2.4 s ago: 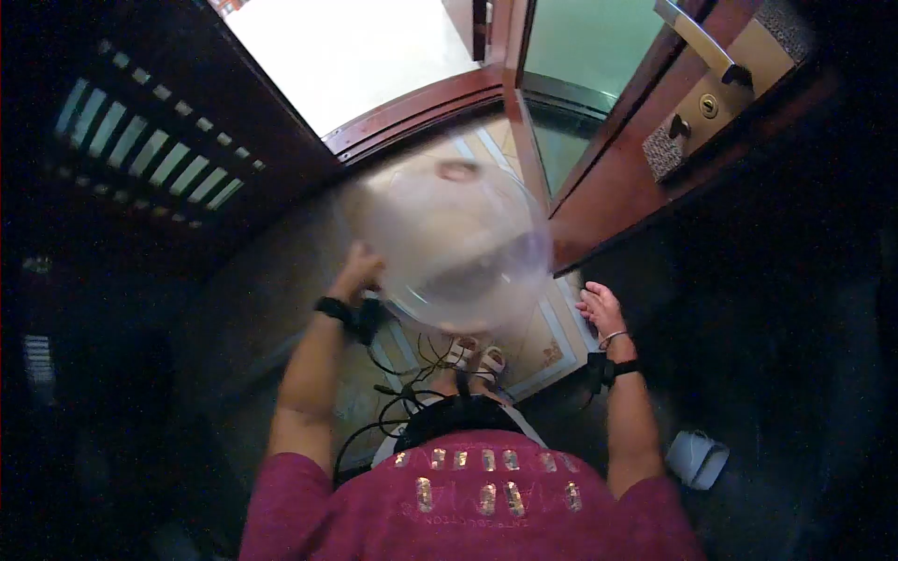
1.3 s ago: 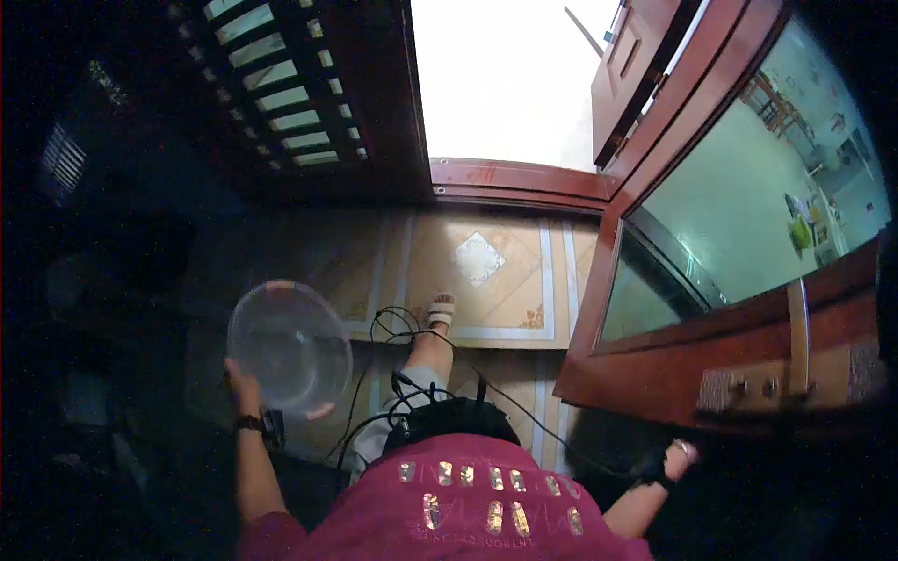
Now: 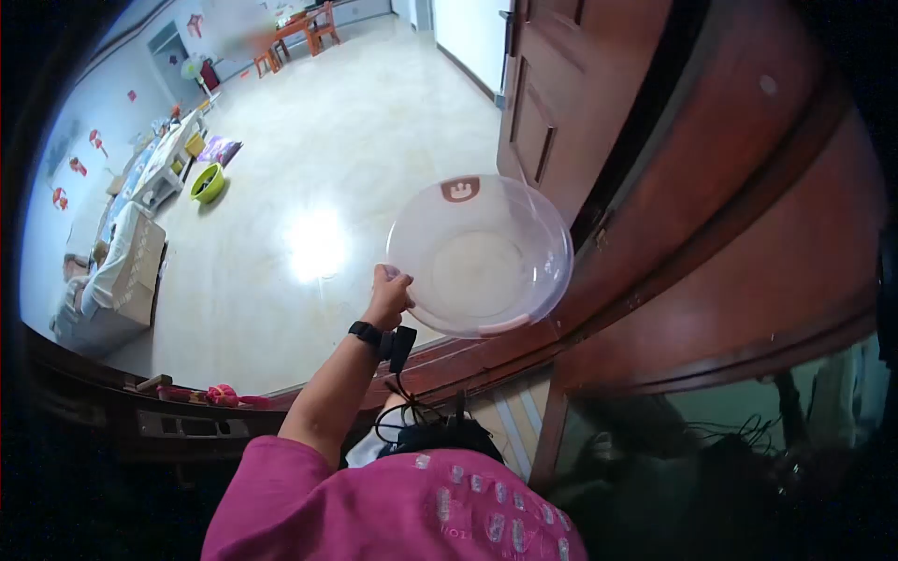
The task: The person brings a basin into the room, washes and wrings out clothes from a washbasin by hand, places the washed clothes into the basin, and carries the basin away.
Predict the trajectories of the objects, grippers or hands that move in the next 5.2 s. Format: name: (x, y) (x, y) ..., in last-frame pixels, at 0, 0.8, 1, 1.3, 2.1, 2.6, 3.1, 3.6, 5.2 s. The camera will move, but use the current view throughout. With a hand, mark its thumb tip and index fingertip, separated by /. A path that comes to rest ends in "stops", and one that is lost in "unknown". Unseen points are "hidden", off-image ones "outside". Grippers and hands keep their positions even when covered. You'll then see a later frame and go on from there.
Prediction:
clear pink plastic basin: (478, 257) (436, 171) (382, 130) (346, 113) (366, 125) (336, 114) (330, 118) (323, 124) hidden
wooden door with glass panel: (716, 421) (716, 421) (716, 421) (716, 421) (716, 421) (406, 489) (461, 532) (485, 511) hidden
left hand: (410, 273)/(398, 267) (386, 188)/(380, 191) (342, 153)/(335, 157) (309, 139)/(301, 144) (248, 490)/(244, 514) outside outside outside unknown
right hand: (592, 518)/(586, 517) (529, 262)/(531, 273) (472, 156)/(470, 167) (391, 122)/(389, 134) (387, 133)/(387, 145) (357, 125)/(356, 136) (351, 125)/(354, 138) (346, 127)/(347, 138) unknown

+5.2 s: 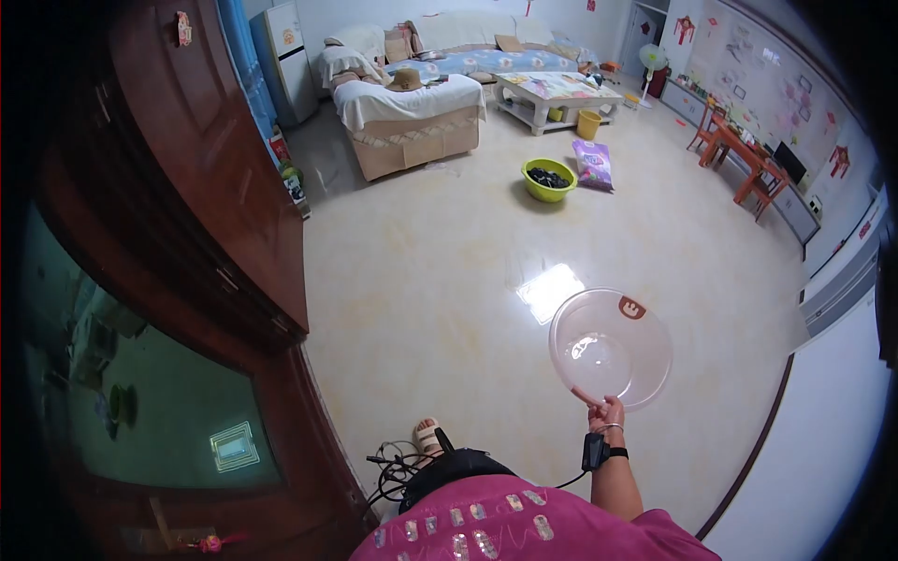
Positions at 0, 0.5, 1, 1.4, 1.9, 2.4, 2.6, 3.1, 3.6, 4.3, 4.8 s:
clear pink plastic basin: hidden hidden (611, 350) (625, 343) (616, 293) (621, 282) (619, 281) (576, 227) (552, 193) (546, 184) (539, 186)

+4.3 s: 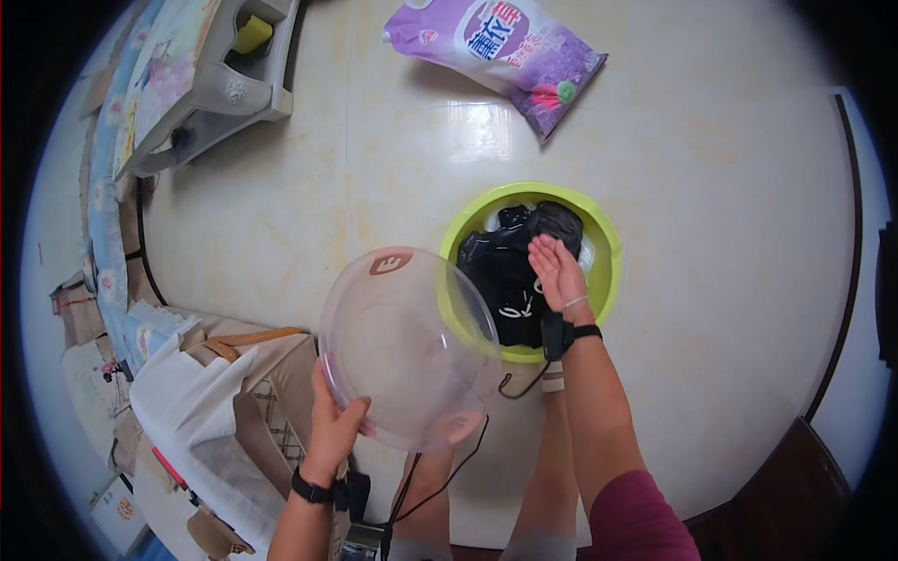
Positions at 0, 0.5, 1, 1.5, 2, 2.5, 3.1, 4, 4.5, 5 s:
clear pink plastic basin: (408, 349) (397, 323) (404, 328) (403, 337) (399, 340) (453, 358) (550, 354) (484, 395) (506, 413) (600, 455)
left hand: (364, 398)/(331, 351) (355, 391)/(320, 349) (366, 391)/(328, 342) (346, 398)/(317, 359) (349, 403)/(318, 365) (380, 425)/(358, 388) (443, 429)/(422, 397) (378, 429)/(382, 416) outside/(570, 519) unknown
right hand: (561, 238)/(543, 235) (541, 220)/(532, 218) (466, 319)/(451, 319) (574, 234)/(559, 232) (555, 236)/(549, 242) (570, 381)/(592, 349) (615, 430)/(642, 391) (559, 429)/(550, 428) (566, 459)/(566, 467) (644, 477)/(637, 486)

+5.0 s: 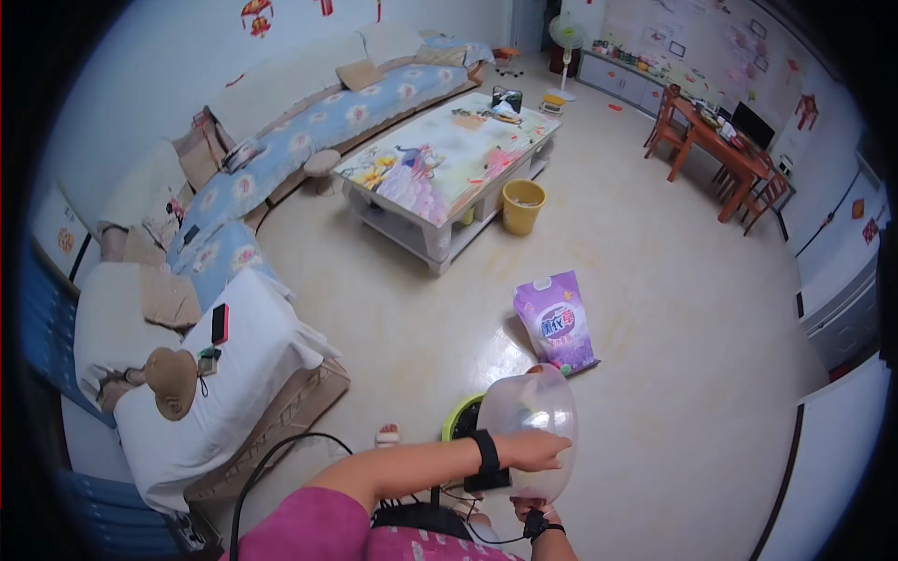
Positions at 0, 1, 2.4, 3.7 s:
clear pink plastic basin: (528, 433) (588, 316) (400, 174) (409, 173)
left hand: (558, 456)/(564, 437) (302, 213)/(308, 214) (376, 167)/(373, 170) (293, 37)/(298, 27)
right hand: (530, 482)/(527, 485) (544, 360)/(538, 363) (453, 163)/(462, 170) (413, 24)/(414, 15)

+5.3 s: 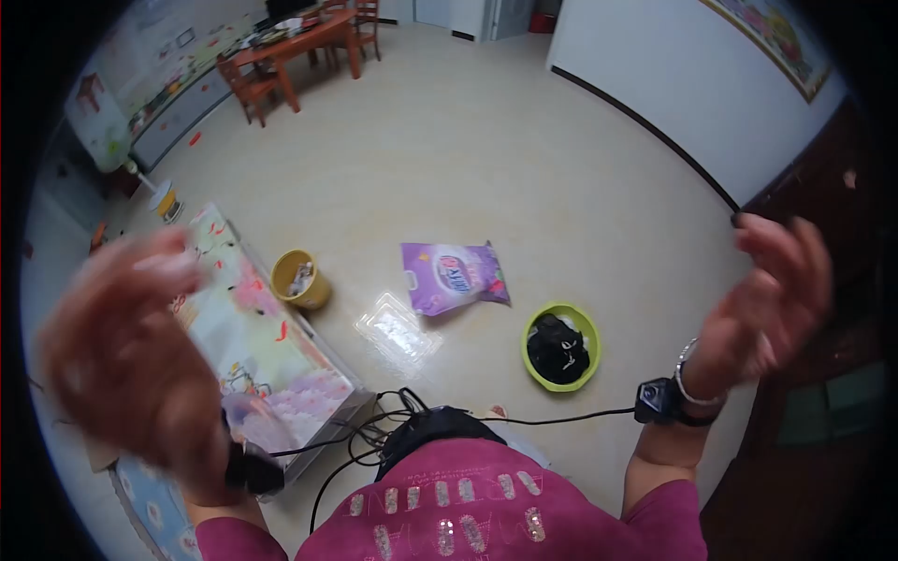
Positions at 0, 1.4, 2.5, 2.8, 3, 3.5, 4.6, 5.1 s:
lime green washbasin: (560, 348) (560, 348) (555, 349) (550, 353) (550, 347) (555, 378) (319, 426) (292, 414)
black garment with white drawstring: (560, 352) (560, 352) (562, 354) (560, 356) (559, 349) (567, 374) (321, 407) (291, 398)
dark gray garment: (544, 334) (544, 334) (545, 333) (536, 336) (530, 333) (522, 374) (299, 455) (272, 448)
white cloth: hidden (592, 304) (564, 320) (555, 320) (547, 314) (532, 336) (276, 422) (255, 427)
left hand: (144, 393)/(99, 286) (541, 304)/(539, 301) (531, 321)/(527, 312) (519, 332)/(513, 323) (512, 335)/(505, 328) (505, 396)/(491, 391) (294, 491)/(288, 489) (274, 485)/(271, 482)
right hand: (771, 287)/(785, 222) (583, 389)/(582, 391) (568, 386)/(572, 389) (574, 387)/(578, 388) (584, 376)/(588, 374) (618, 369)/(620, 360) (357, 362)/(361, 352) (318, 343)/(321, 334)

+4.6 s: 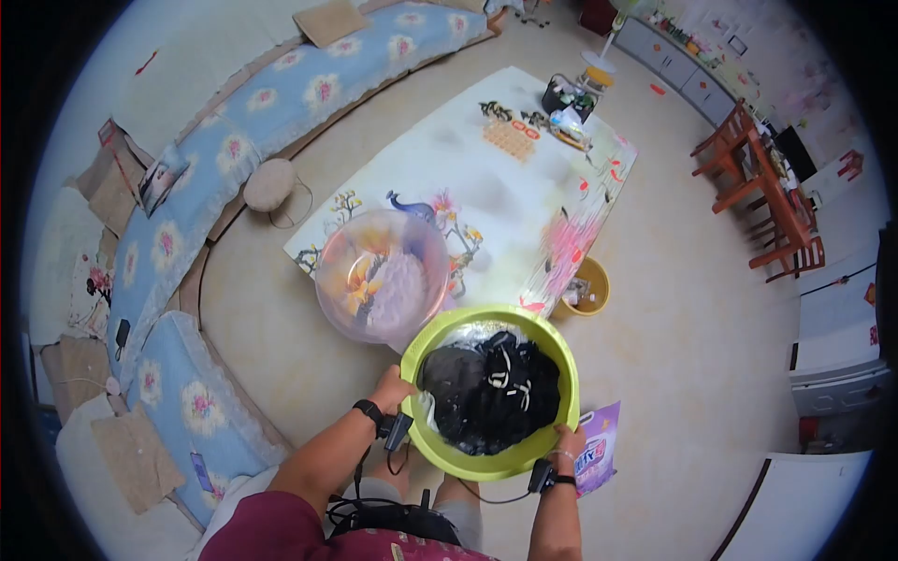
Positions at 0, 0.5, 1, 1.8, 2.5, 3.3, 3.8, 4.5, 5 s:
lime green washbasin: (488, 393) (489, 363) stops
black garment with white drawstring: (508, 394) (511, 358) (517, 350) (514, 355) (508, 338) (505, 321) stops
dark gray garment: (452, 379) (452, 354) (455, 352) (454, 347) (450, 345) (447, 361) (440, 356) stops
white cloth: (470, 338) (457, 317) (455, 316) (457, 310) (457, 310) (457, 310) (448, 330) (459, 307) (458, 333)
left hand: (415, 386)/(410, 373) (417, 373)/(415, 361) (410, 377)/(403, 351) (420, 367)/(435, 345) stops
right hand: (559, 424)/(565, 421) (565, 381)/(569, 376) (569, 370)/(581, 356) (473, 404)/(487, 387) (446, 349)/(457, 330) (455, 354)/(455, 337) (447, 340)/(456, 331) (480, 314)/(487, 314) (449, 344)/(455, 342)

